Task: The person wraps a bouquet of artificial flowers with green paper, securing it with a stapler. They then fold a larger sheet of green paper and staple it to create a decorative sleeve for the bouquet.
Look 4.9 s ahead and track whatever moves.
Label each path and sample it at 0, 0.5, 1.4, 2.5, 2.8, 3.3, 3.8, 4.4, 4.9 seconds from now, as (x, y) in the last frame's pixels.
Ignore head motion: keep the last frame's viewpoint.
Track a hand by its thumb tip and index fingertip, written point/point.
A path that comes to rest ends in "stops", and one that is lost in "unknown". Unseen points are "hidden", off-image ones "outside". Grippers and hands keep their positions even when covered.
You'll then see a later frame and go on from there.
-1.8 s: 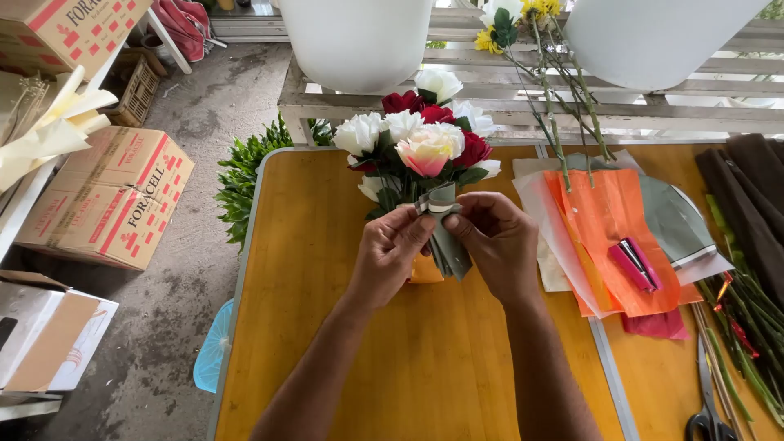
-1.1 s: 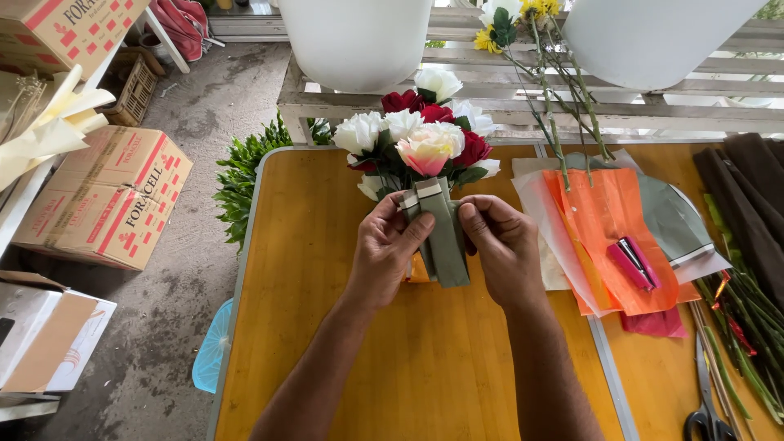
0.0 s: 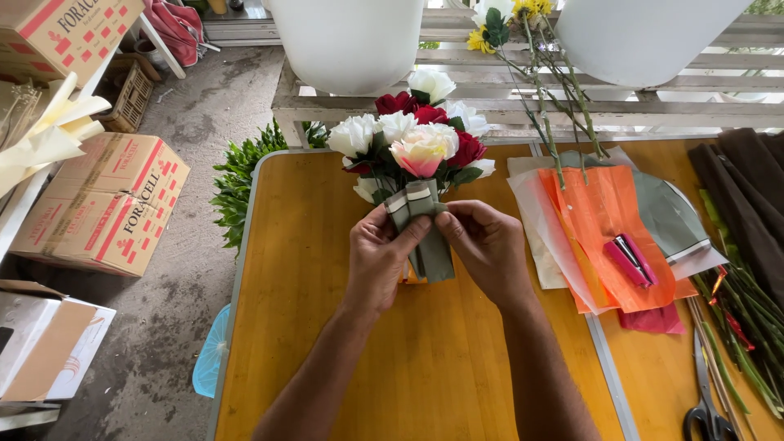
pleated gray-green paper with white stripe: (424, 229) (425, 231) (452, 248) (479, 279) (492, 290) (504, 294) (516, 310) (478, 263) (481, 265)
black-handled scissors: (704, 392) (704, 392) (712, 409) (535, 355) (528, 346) (534, 351) (558, 360) (665, 382) (653, 379)
left hand: (436, 214)/(424, 195) (438, 221)/(423, 201) (456, 234)/(448, 220) (486, 267)/(482, 240) (503, 280)/(499, 256) (512, 286)/(506, 265) (528, 300)/(522, 282) (481, 255)/(467, 238) (482, 258)/(469, 238)
right hand: (442, 215)/(437, 208) (476, 196)/(450, 199) (702, 420)/(725, 421) (493, 387)/(517, 353) (486, 376)/(510, 346) (492, 366)/(510, 357) (520, 369)/(523, 367) (660, 412)/(676, 409) (568, 345)/(564, 325)

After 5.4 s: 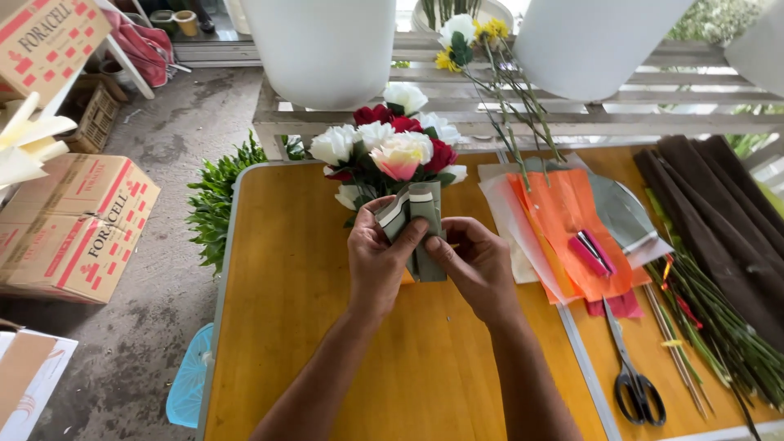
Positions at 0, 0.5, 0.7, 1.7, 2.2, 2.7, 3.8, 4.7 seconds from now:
pleated gray-green paper with white stripe: (418, 229) (412, 205) (418, 204) (419, 202) (402, 199) (430, 223) (418, 208) (412, 216)
left hand: (422, 222)/(398, 200) (395, 207)/(397, 184) (402, 214)/(398, 189) (386, 207)/(391, 197) (383, 209)/(381, 193) (390, 221)/(394, 214) (385, 213)/(387, 205) (384, 209)/(383, 213)
right hand: (426, 242)/(430, 230) (407, 210)/(404, 200) (413, 212)/(409, 199) (433, 205)/(425, 194) (403, 205)/(398, 188) (401, 230)/(406, 216) (405, 217)/(407, 205) (391, 224)/(397, 206)

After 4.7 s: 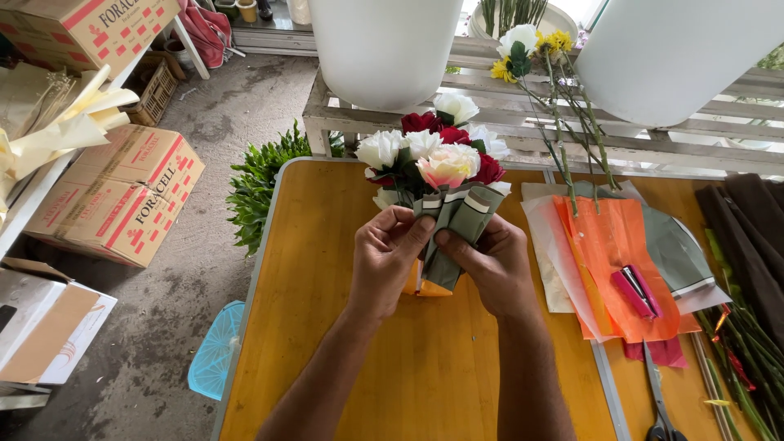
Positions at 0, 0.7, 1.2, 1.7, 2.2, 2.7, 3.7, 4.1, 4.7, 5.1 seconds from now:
pleated gray-green paper with white stripe: (454, 233) (446, 229) (450, 228) (442, 219) (439, 229) (442, 228) (438, 228) (439, 230) (448, 245) (458, 255)
left hand: (427, 222)/(425, 225) (427, 212)/(431, 210) (427, 214)/(433, 215) (425, 209)/(424, 220) (436, 213)/(434, 220) (436, 218)/(431, 227) (436, 217)/(433, 208) (439, 214)/(438, 216) (464, 240)/(450, 240) (464, 253)/(434, 195)
right hand: (432, 238)/(441, 220) (429, 233)/(433, 217) (431, 227)/(435, 214) (440, 222)/(444, 212) (436, 233)/(457, 205) (434, 232)/(448, 216) (447, 218)/(453, 204) (449, 220)/(456, 206) (459, 216)/(506, 170) (448, 231)/(492, 163)

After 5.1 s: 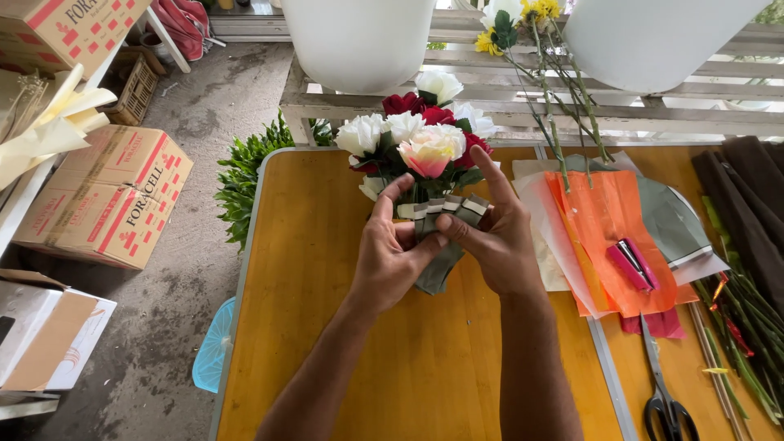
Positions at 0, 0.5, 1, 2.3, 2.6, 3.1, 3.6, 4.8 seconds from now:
pleated gray-green paper with white stripe: (441, 241) (446, 241) (435, 237) (455, 219) (468, 219) (464, 218) (478, 215) (456, 230)
left hand: (447, 239)/(414, 179) (450, 242)/(421, 176) (442, 228)/(412, 174) (452, 251)/(456, 239) (469, 261)/(466, 253) (459, 261)/(463, 247) (459, 245)/(472, 237) (457, 257)/(455, 254)
right hand: (429, 217)/(471, 142) (432, 211)/(479, 145) (431, 226)/(463, 156) (459, 204)/(506, 149) (469, 205)/(520, 147) (472, 197)/(519, 144) (482, 204)/(532, 153) (453, 218)/(496, 153)

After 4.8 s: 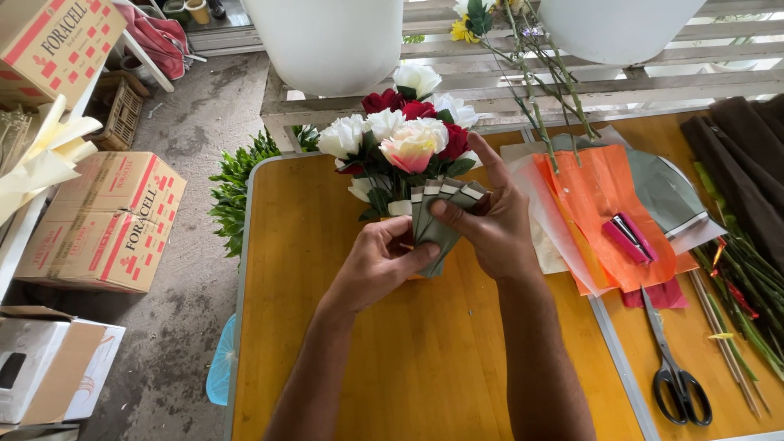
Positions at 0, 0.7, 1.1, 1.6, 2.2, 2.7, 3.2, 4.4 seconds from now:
pleated gray-green paper with white stripe: (440, 223) (425, 220) (422, 212) (361, 183) (358, 190) (363, 191) (370, 193) (424, 212)
left hand: (443, 249)/(441, 247) (438, 251)/(438, 240) (435, 242)/(429, 218) (389, 201)/(374, 187) (380, 189)/(372, 194) (389, 195)/(379, 196) (392, 200)/(385, 194) (441, 218)/(433, 213)
right hand: (436, 210)/(473, 141) (434, 208)/(451, 139) (438, 191)/(466, 136) (389, 217)/(411, 160) (430, 189)/(434, 148) (401, 216)/(422, 153) (396, 222)/(419, 157) (618, 254)/(637, 229)

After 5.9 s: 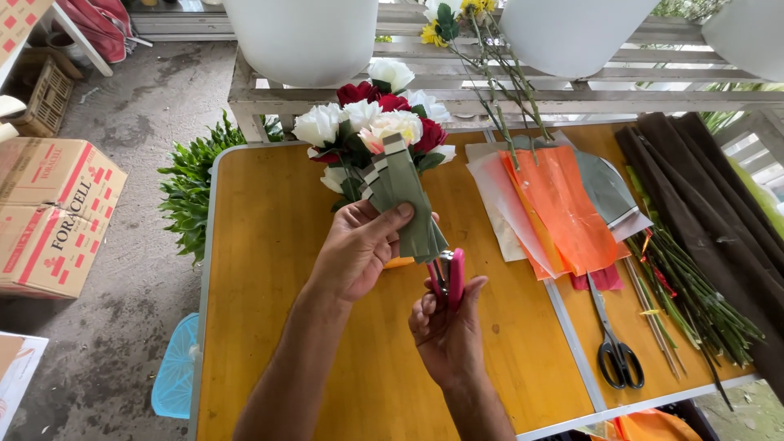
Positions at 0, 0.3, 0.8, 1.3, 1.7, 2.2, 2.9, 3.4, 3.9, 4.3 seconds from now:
pleated gray-green paper with white stripe: (402, 198) (420, 210) (435, 225) (451, 229) (443, 222) (449, 231) (456, 242) (453, 248) (466, 246) (488, 238)
pink stapler: (450, 278) (457, 275) (465, 276) (471, 280) (462, 276) (460, 287) (459, 291) (454, 295) (466, 290) (480, 279)
left hand: (407, 210)/(413, 198) (429, 224)/(433, 217) (440, 235)/(447, 226) (445, 233)/(430, 251) (450, 233)/(453, 222) (456, 242)/(462, 228) (464, 248)/(468, 244) (458, 241)/(442, 257) (475, 251)/(471, 231) (500, 276)/(492, 267)
right hand: (484, 279)/(428, 285) (494, 279)/(434, 277) (448, 287)/(446, 282) (457, 288)/(468, 277) (466, 283)/(468, 262) (456, 290)/(444, 275) (456, 295)/(457, 285) (450, 301)/(448, 290) (461, 295)/(461, 286) (474, 288)/(478, 278)

